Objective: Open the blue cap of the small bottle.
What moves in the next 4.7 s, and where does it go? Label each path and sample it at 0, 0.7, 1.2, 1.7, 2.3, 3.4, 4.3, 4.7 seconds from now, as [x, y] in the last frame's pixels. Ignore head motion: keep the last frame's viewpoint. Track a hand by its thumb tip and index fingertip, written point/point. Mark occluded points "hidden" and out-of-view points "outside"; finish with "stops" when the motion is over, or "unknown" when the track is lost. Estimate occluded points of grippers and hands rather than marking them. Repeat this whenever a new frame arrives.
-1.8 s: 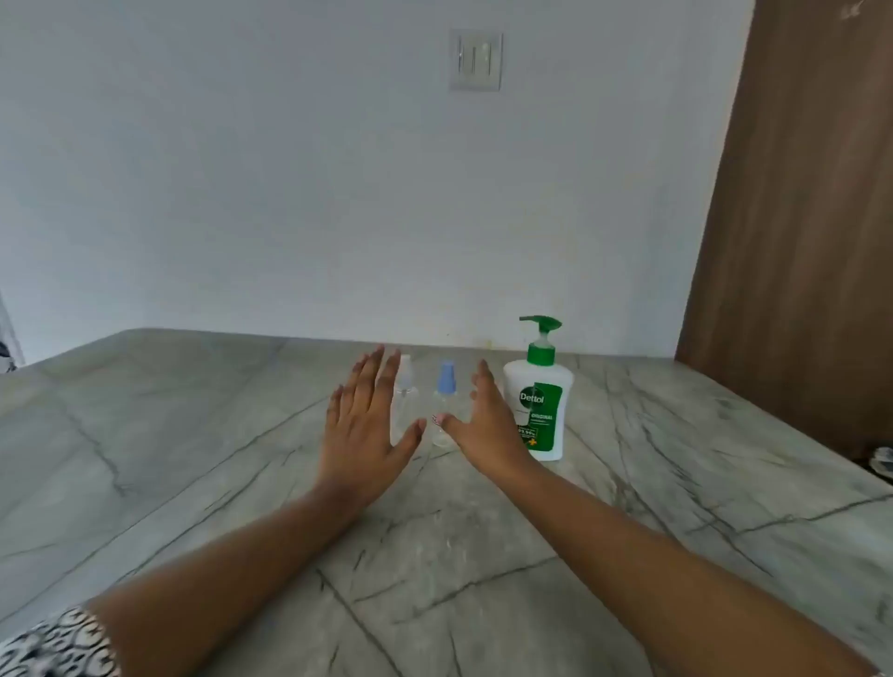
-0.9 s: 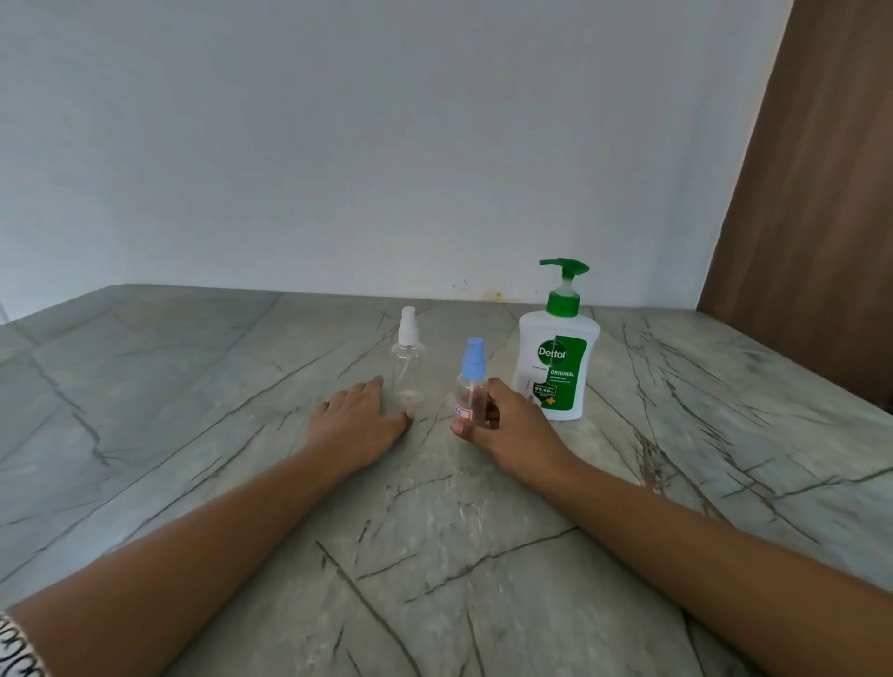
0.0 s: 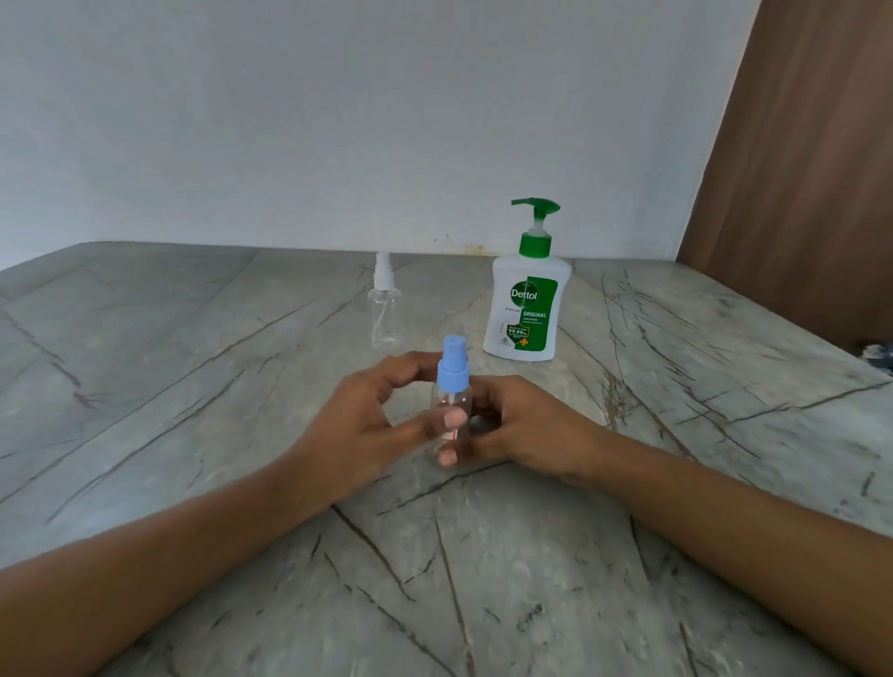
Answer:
blue spray cap with dip tube: [453, 364] [445, 352] [447, 356] [447, 355] [450, 352] [448, 351] [448, 347] [454, 330]
left hand: [468, 416]/[471, 372] [462, 421]/[457, 393] [463, 420]/[465, 390] [461, 421]/[464, 393] [464, 419]/[465, 388] [464, 423]/[466, 393] [458, 423]/[458, 391] [456, 423]/[460, 387]
right hand: [435, 461]/[429, 421] [420, 381]/[442, 354] [466, 376]/[444, 303] [452, 386]/[433, 332] [462, 392]/[444, 310] [441, 384]/[431, 336] [429, 379]/[448, 339] [450, 353]/[450, 315]

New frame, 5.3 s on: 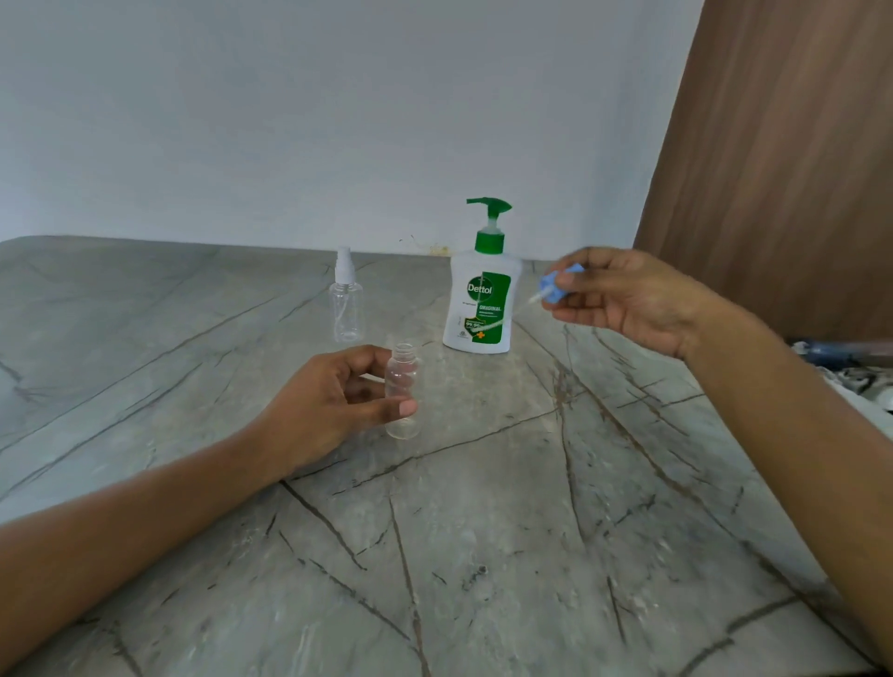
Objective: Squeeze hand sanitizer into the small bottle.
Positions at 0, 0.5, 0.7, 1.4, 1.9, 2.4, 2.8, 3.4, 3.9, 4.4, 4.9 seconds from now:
small clear plastic bottle with pink label: [402, 394] [402, 391] [404, 390] [409, 390] [408, 389] [409, 390] [410, 389] [408, 387] [413, 383] [437, 369] [440, 381]
blue spray cap with dip tube: [558, 285] [607, 381] [614, 383] [597, 382] [605, 380] [624, 377] [583, 382] [619, 379] [619, 379] [619, 379] [603, 363]
white and green Dettol pump bottle: [481, 293] [481, 293] [481, 293] [481, 293] [481, 293] [481, 293] [481, 293] [484, 292] [533, 339] [547, 363] [547, 363]
left hand: [420, 409]/[417, 372] [412, 412]/[417, 371] [425, 412]/[420, 370] [420, 416]/[422, 367] [421, 414]/[423, 366] [421, 414]/[423, 365] [422, 417]/[424, 363] [423, 408]/[425, 360] [433, 399]/[431, 361] [454, 382]/[450, 337] [468, 399]/[447, 353]
right hand: [560, 281]/[548, 273] [597, 391]/[605, 373] [606, 396]/[584, 380] [607, 392]/[572, 365] [638, 364]/[619, 352] [608, 359]/[616, 371] [549, 377]/[567, 369] [476, 279]/[484, 251] [535, 327]/[522, 294] [646, 318]/[652, 291] [560, 376]/[575, 369]

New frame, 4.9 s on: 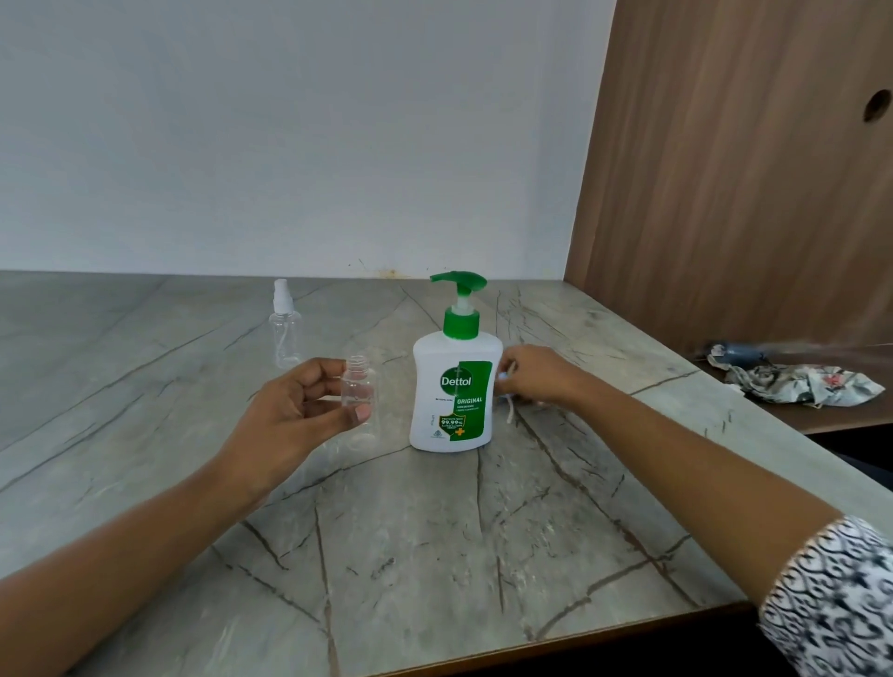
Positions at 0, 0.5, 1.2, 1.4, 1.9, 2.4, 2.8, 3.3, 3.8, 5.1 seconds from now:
small clear plastic bottle with pink label: [357, 401] [357, 404] [369, 394] [375, 360] [404, 318] [400, 312] [396, 313] [401, 329] [411, 308] [397, 323]
left hand: [379, 415]/[366, 375] [374, 416]/[364, 378] [386, 407]/[375, 366] [388, 380]/[384, 334] [419, 334]/[412, 280] [418, 322]/[409, 281] [419, 323]/[408, 282] [424, 340]/[412, 300] [404, 308]/[420, 283] [418, 336]/[414, 298]
right hand: [483, 389]/[498, 381] [496, 361]/[501, 372] [523, 243]/[507, 246] [477, 254]/[464, 246] [474, 282]/[460, 262] [455, 314]/[448, 270] [446, 329]/[450, 272] [449, 340]/[453, 290] [445, 326]/[456, 271] [465, 337]/[452, 285]

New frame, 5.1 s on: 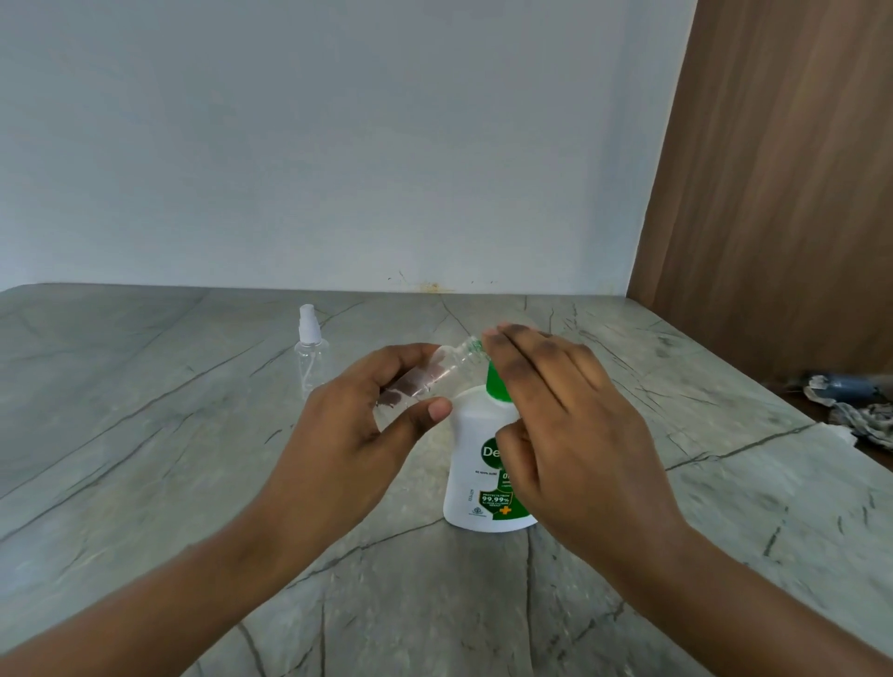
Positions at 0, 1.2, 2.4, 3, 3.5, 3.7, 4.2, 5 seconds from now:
left hand: [454, 404]/[452, 346] [452, 402]/[449, 342] [453, 392]/[448, 333] [457, 387]/[450, 328] [453, 405]/[449, 344] [453, 388]/[448, 330] [454, 391]/[448, 329] [455, 381]/[446, 325]
right hand: [517, 402]/[500, 329] [469, 411]/[499, 325] [465, 412]/[496, 322] [451, 413]/[503, 311] [449, 433]/[497, 335] [464, 409]/[503, 314] [462, 409]/[503, 314] [473, 393]/[503, 309]

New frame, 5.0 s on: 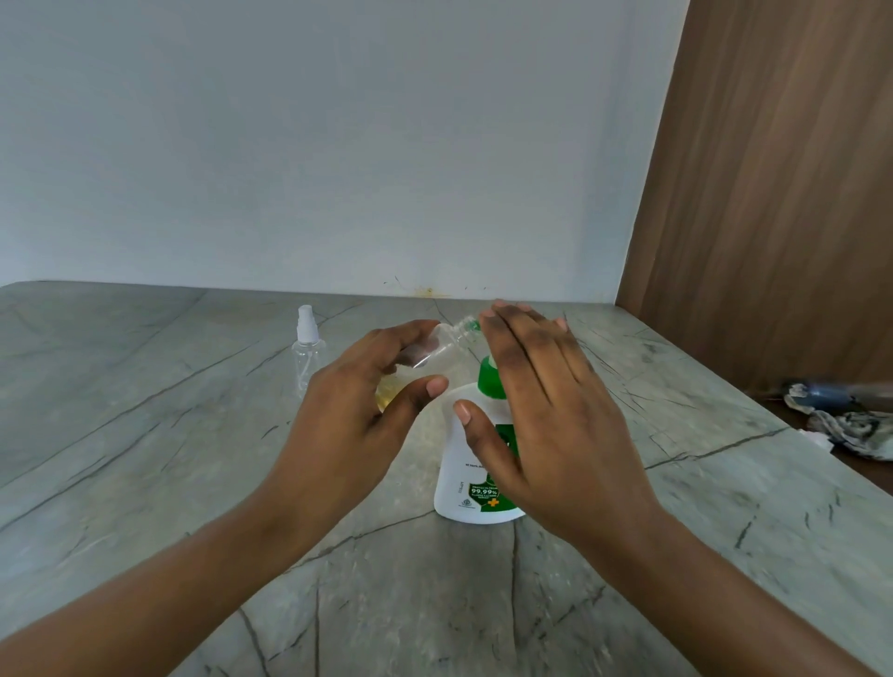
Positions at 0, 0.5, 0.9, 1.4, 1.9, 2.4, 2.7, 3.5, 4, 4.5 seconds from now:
small clear plastic bottle with pink label: [426, 362] [423, 376] [424, 379] [423, 364] [424, 384] [425, 366] [423, 372] [425, 365] [423, 373] [423, 373]
left hand: [447, 377]/[440, 325] [441, 392]/[438, 338] [443, 394]/[438, 343] [445, 380]/[437, 324] [446, 399]/[440, 344] [446, 382]/[437, 325] [445, 385]/[438, 331] [446, 380]/[437, 322] [439, 389]/[433, 334] [445, 388]/[436, 332]
right hand: [464, 389]/[493, 311] [457, 408]/[482, 331] [466, 406]/[483, 335] [470, 389]/[492, 310] [473, 406]/[486, 337] [476, 392]/[493, 313] [473, 394]/[488, 322] [469, 381]/[490, 312] [468, 396]/[485, 328] [475, 392]/[487, 327]

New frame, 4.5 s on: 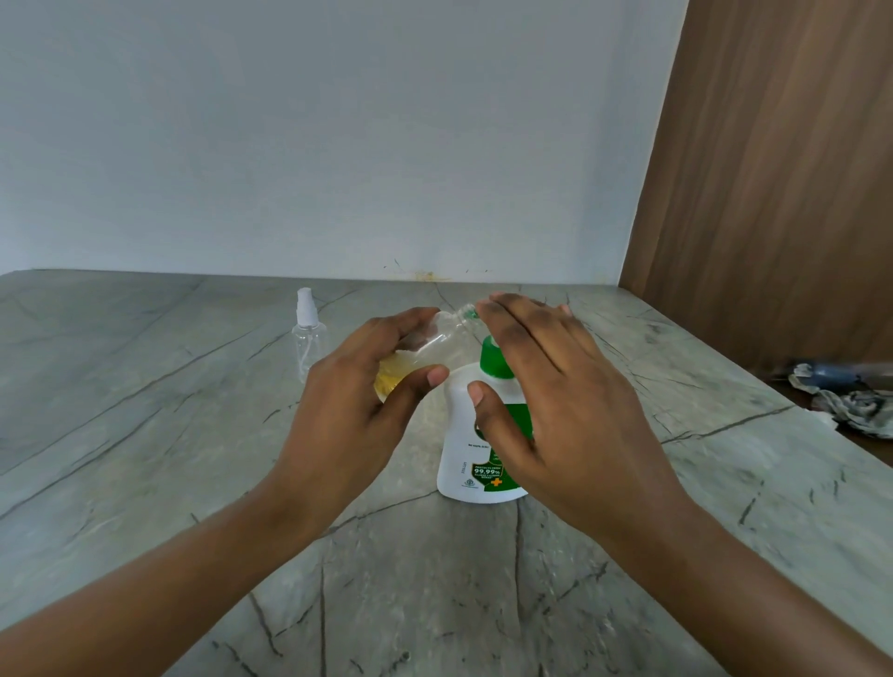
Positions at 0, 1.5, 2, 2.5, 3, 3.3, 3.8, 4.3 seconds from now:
right hand: [477, 369]/[488, 304] [483, 356]/[501, 286] [495, 383]/[496, 308] [494, 373]/[498, 299] [485, 363]/[497, 291] [499, 391]/[493, 310] [502, 376]/[501, 294] [499, 388]/[498, 302]

